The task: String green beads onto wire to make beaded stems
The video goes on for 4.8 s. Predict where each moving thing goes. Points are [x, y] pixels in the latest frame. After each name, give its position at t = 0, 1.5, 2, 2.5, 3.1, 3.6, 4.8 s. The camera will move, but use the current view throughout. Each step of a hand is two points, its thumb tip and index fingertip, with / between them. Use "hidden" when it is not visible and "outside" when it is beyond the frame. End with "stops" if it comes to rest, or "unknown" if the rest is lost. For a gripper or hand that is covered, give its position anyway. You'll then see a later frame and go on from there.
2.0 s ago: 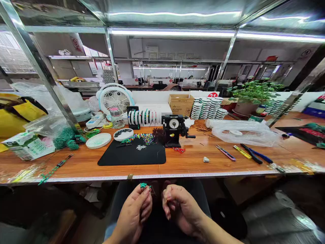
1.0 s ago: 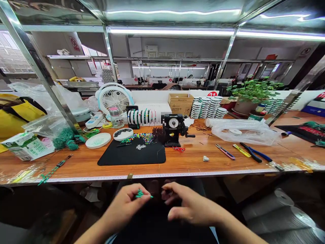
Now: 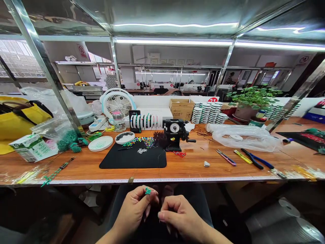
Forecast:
green beaded sprig: [148, 192] [122, 146] hidden hidden [116, 155] [118, 156] [147, 192]
left hand: [157, 190]/[157, 200] [121, 147]/[121, 150] [125, 144]/[121, 146] [117, 150]/[116, 152] [119, 157]/[114, 159] [115, 155]/[122, 155] [158, 192]/[158, 208]

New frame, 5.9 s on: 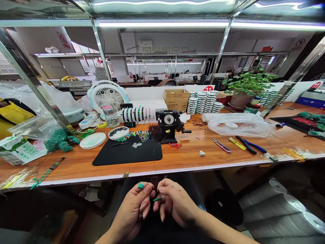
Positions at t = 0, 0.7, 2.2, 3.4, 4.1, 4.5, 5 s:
green beaded sprig: [141, 186] [148, 185] [132, 179] [142, 186] [139, 184] [139, 189] [133, 181]
left hand: [152, 185]/[152, 192] [153, 190]/[152, 196] [141, 182]/[139, 192] [148, 190]/[149, 194] [145, 187]/[142, 199] [148, 190]/[145, 197] [139, 182]/[137, 192]
right hand: [159, 186]/[159, 192] [156, 187]/[157, 194] [156, 214]/[161, 219] [161, 198]/[166, 201] [163, 200]/[168, 200] [154, 196]/[153, 196] [155, 220]/[162, 222]

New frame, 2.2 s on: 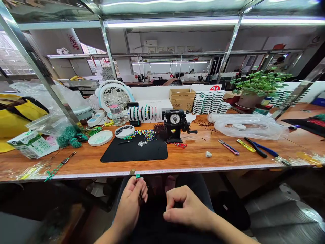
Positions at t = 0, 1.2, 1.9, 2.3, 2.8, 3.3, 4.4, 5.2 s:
green beaded sprig: [138, 176] [149, 183] [145, 181] [145, 186] [140, 178] [156, 192] [143, 180] [144, 181]
left hand: [147, 180]/[145, 189] [155, 187]/[155, 191] [152, 185]/[148, 196] [154, 187]/[151, 194] [145, 180]/[143, 189] [163, 196]/[159, 201] [149, 184]/[147, 193] [150, 185]/[146, 198]
right hand: [162, 212]/[167, 217] [168, 196]/[172, 199] [169, 198]/[174, 199] [160, 193]/[159, 194] [161, 218]/[168, 220] [157, 187]/[157, 192] [163, 189]/[164, 192] [165, 196]/[161, 195]

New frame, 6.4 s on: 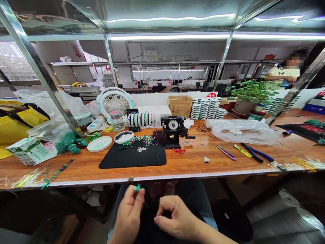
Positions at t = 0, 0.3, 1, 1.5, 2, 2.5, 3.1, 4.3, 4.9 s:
green beaded sprig: [138, 188] [151, 191] [144, 189] [146, 188] [150, 196] [148, 204] [148, 184] [150, 190] [148, 185]
left hand: [144, 189]/[141, 198] [155, 192]/[154, 202] [151, 193]/[149, 202] [154, 191]/[150, 199] [154, 196]/[153, 200] [154, 200]/[159, 197] [158, 182]/[157, 180] [160, 188]/[161, 196] [158, 188]/[159, 199]
right hand: [158, 222]/[160, 227] [161, 191]/[161, 198] [163, 199]/[158, 205] [161, 203]/[157, 211] [159, 194]/[160, 201] [164, 197]/[164, 204] [182, 174]/[181, 157] [160, 201]/[164, 207] [159, 211]/[161, 215]

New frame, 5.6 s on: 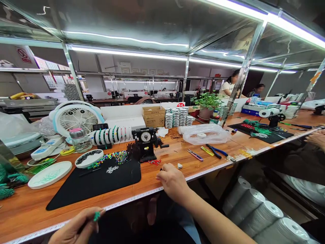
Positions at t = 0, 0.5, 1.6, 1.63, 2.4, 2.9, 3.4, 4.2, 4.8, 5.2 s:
green beaded sprig: hidden hidden hidden hidden hidden [118, 182] [117, 184] [118, 188] [129, 184] [124, 184]
right hand: [160, 177]/[158, 181] [125, 222]/[126, 225] [143, 184]/[148, 187] [142, 185]/[146, 188] [143, 183]/[144, 184] [137, 192]/[138, 200] [136, 194]/[137, 202] [138, 182]/[135, 192] [135, 185]/[136, 192] [137, 188]/[136, 198]

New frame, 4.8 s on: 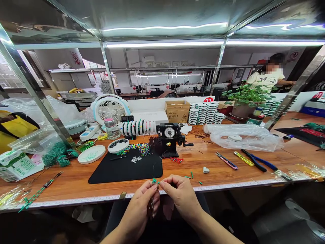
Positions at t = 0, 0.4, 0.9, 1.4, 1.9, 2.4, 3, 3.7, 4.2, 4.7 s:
green beaded sprig: [154, 180] [150, 179] [151, 186] [151, 190] [153, 191] [148, 176] [91, 167] [95, 166] stops
pink-handled snips: [226, 161] [226, 161] [226, 161] [226, 161] [226, 161] [226, 161] [226, 161] [226, 161] [226, 161] [221, 153]
left hand: [159, 185]/[158, 192] [155, 183]/[154, 190] [153, 186]/[153, 193] [151, 192]/[154, 192] [153, 194]/[156, 193] [152, 184]/[151, 189] [94, 160]/[88, 158] [166, 177]/[166, 183] unknown
right hand: [159, 181]/[160, 188] [161, 184]/[160, 194] [160, 183]/[161, 193] [160, 184]/[161, 193] [158, 184]/[158, 193] [163, 183]/[163, 191] [170, 172]/[173, 181] [167, 187]/[169, 194] [185, 180]/[183, 180] [221, 157]/[219, 156]

